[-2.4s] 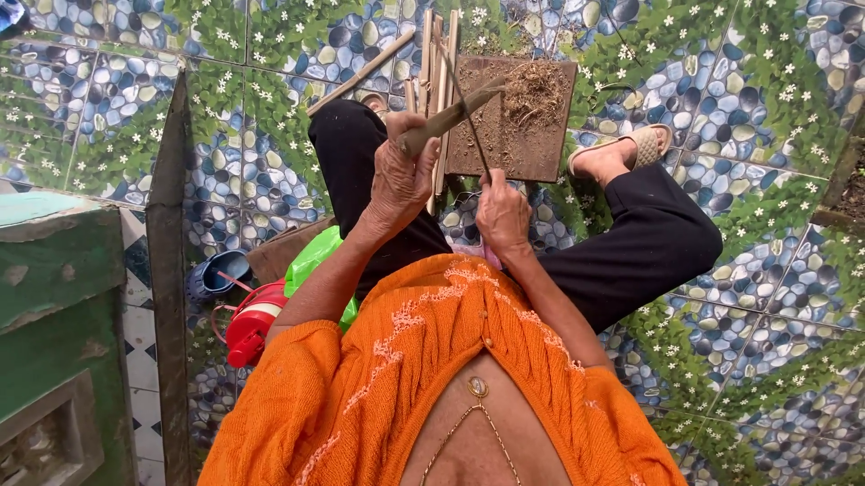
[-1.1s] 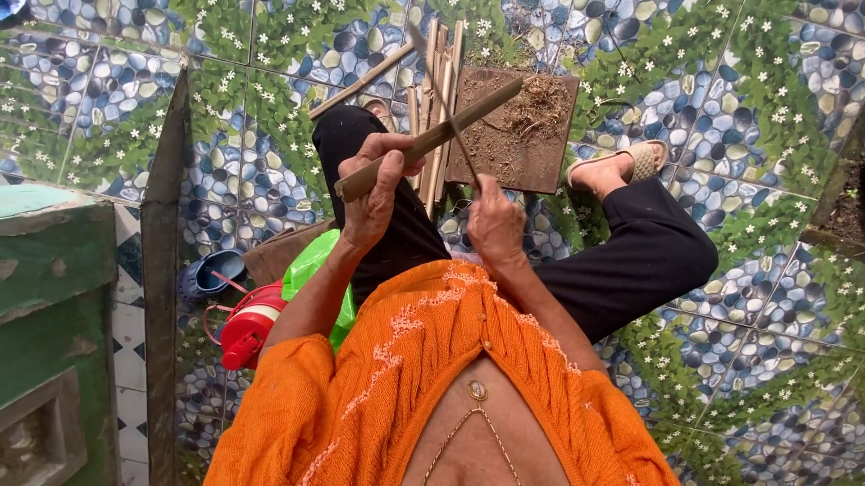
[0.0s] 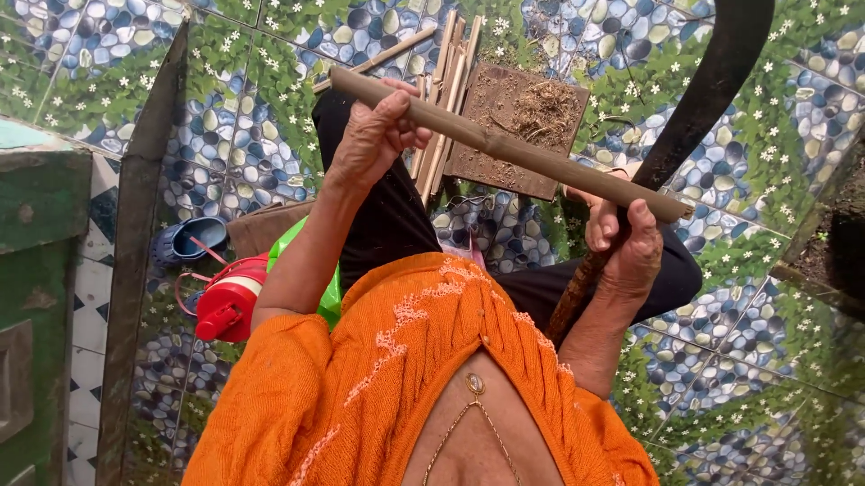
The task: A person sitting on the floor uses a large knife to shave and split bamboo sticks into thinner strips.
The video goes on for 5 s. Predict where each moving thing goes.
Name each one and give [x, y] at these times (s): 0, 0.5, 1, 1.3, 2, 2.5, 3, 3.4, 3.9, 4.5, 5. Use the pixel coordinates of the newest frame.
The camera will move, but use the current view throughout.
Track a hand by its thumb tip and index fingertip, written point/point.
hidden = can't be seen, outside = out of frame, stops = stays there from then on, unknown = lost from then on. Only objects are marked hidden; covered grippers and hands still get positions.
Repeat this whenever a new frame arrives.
wide bamboo stick: [507, 146] [559, 163] [537, 150] [496, 67] [470, 88] [478, 108] [491, 116] [484, 126] [484, 134] [483, 132] [495, 127]
large curved knife: [665, 155] [674, 159] [628, 138] [633, 152] [534, 152] [517, 151] [491, 151] [483, 151] [473, 154] [491, 148] [496, 149]
left hand: [407, 98]/[411, 96] [478, 150]/[476, 156] [566, 153]/[584, 149] [499, 51]/[503, 34] [441, 76]/[446, 64] [439, 112]/[464, 97] [462, 124]/[476, 129] [457, 145]/[442, 143] [451, 171]/[434, 173] [447, 163]/[433, 168] [464, 148]/[451, 145]
right hand: [639, 199]/[610, 170] [632, 193]/[606, 218] [594, 171]/[583, 163] [606, 177]/[587, 172] [521, 190]/[512, 174] [510, 190]/[500, 180] [489, 193]/[493, 195] [484, 186]/[490, 192] [478, 188]/[477, 190] [490, 183]/[489, 188] [495, 186]/[493, 189]

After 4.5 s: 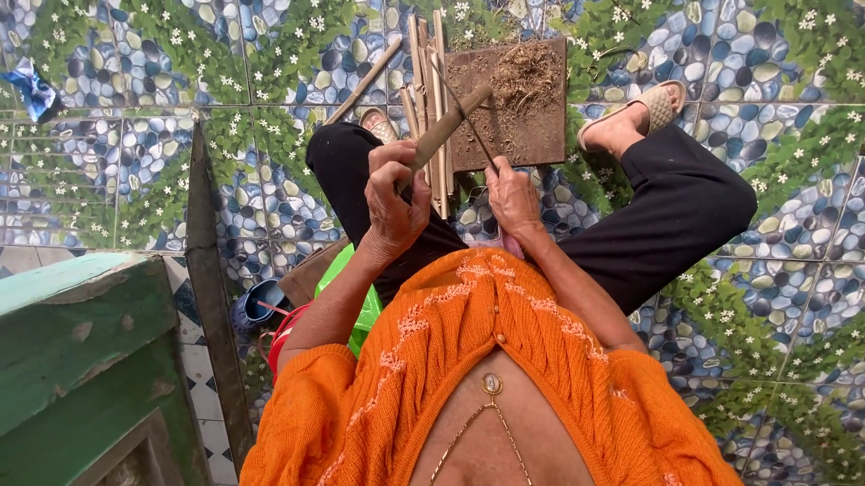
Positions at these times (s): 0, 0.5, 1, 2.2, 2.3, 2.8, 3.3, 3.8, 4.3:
large curved knife: [477, 135] [481, 134] [497, 133] [486, 132] [482, 137] [475, 142] [485, 135] [487, 135] [480, 141]
left hand: [420, 170]/[408, 179] [426, 152]/[411, 154] [441, 164]/[431, 170] [437, 138]/[420, 130] [439, 139]/[422, 129] [430, 139]/[410, 134] [433, 141]/[416, 135] stops

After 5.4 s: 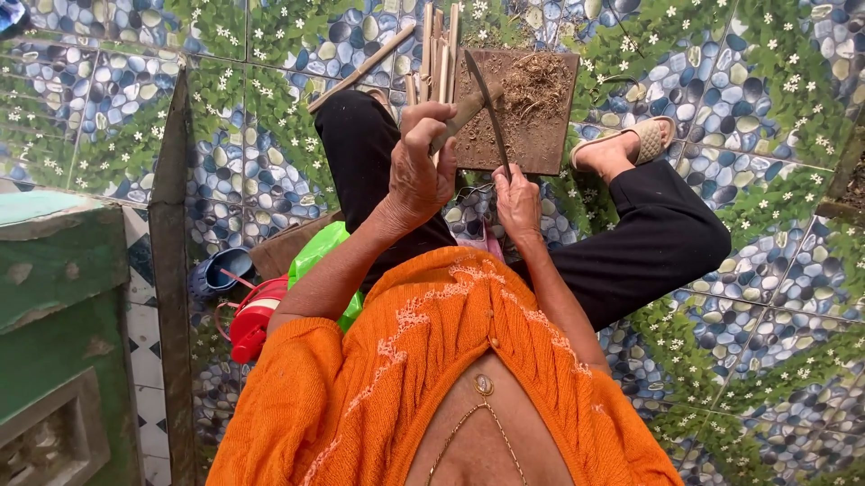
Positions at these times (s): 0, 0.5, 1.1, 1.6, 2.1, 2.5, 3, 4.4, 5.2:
wide bamboo stick: [462, 113] [466, 116] [455, 117] [462, 126] [459, 128] [454, 130] [457, 132] [452, 121] [455, 120]
large curved knife: [497, 136] [499, 141] [500, 138] [489, 144] [486, 146] [487, 145] [481, 150] [488, 139] [490, 143]
left hand: [453, 139]/[442, 131] [455, 139]/[449, 135] [436, 139]/[429, 121] [446, 158]/[444, 140] [444, 156]/[438, 144] [446, 157]/[429, 139] [450, 163]/[434, 147] [441, 142]/[418, 125] [446, 138]/[419, 118]
right hand: [501, 175]/[496, 176] [504, 178]/[496, 178] [502, 180]/[503, 183] [490, 179]/[487, 176] [489, 185]/[484, 184] [488, 185]/[483, 185] [485, 189]/[480, 188] [491, 172]/[486, 176] [492, 175]/[485, 179]

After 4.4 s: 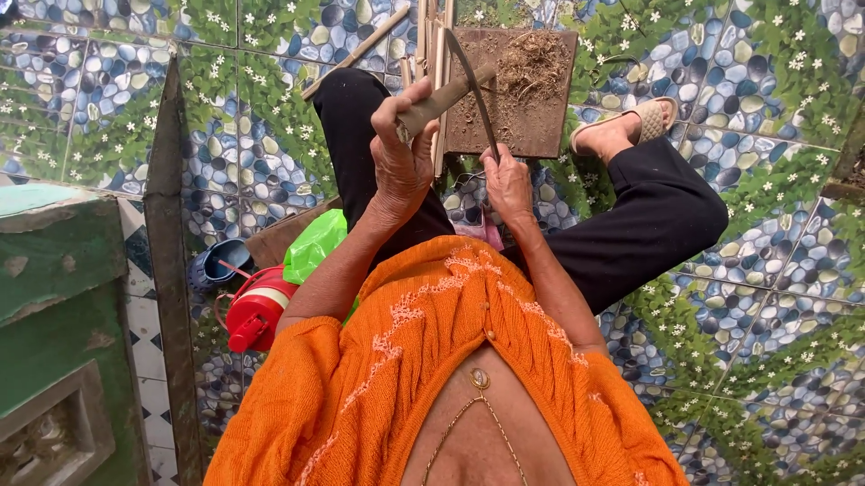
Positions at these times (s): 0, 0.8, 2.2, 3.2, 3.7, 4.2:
wide bamboo stick: [445, 99] [448, 97] [484, 89] stops
large curved knife: [485, 120] [488, 124] [494, 128] [500, 132] [496, 126] [494, 127]
left hand: [434, 121]/[409, 104] [439, 116]/[410, 96] [477, 110]/[452, 86] stops
right hand: [488, 155]/[484, 159] [490, 158]/[483, 162] [498, 170]/[492, 168] stops

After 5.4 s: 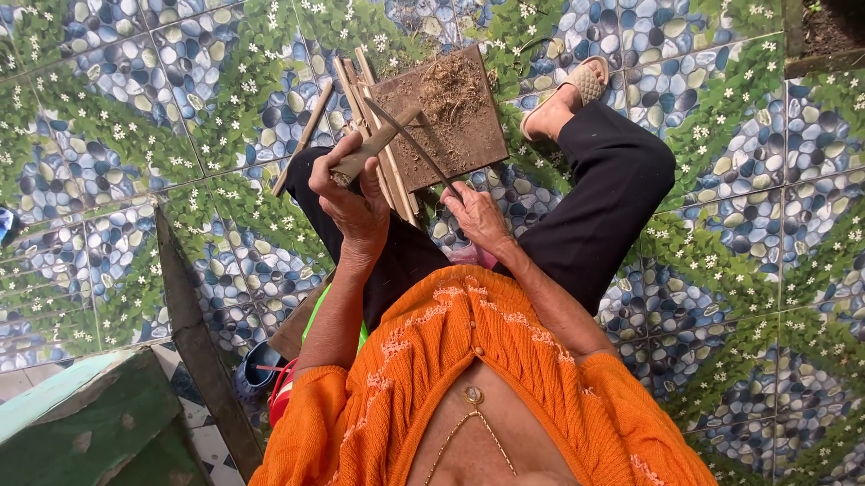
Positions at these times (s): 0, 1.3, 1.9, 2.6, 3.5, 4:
right hand: [454, 199]/[451, 197] [449, 194]/[445, 193] [440, 198]/[440, 195] [450, 188]/[451, 191] [451, 186]/[453, 193] [448, 180]/[455, 190]

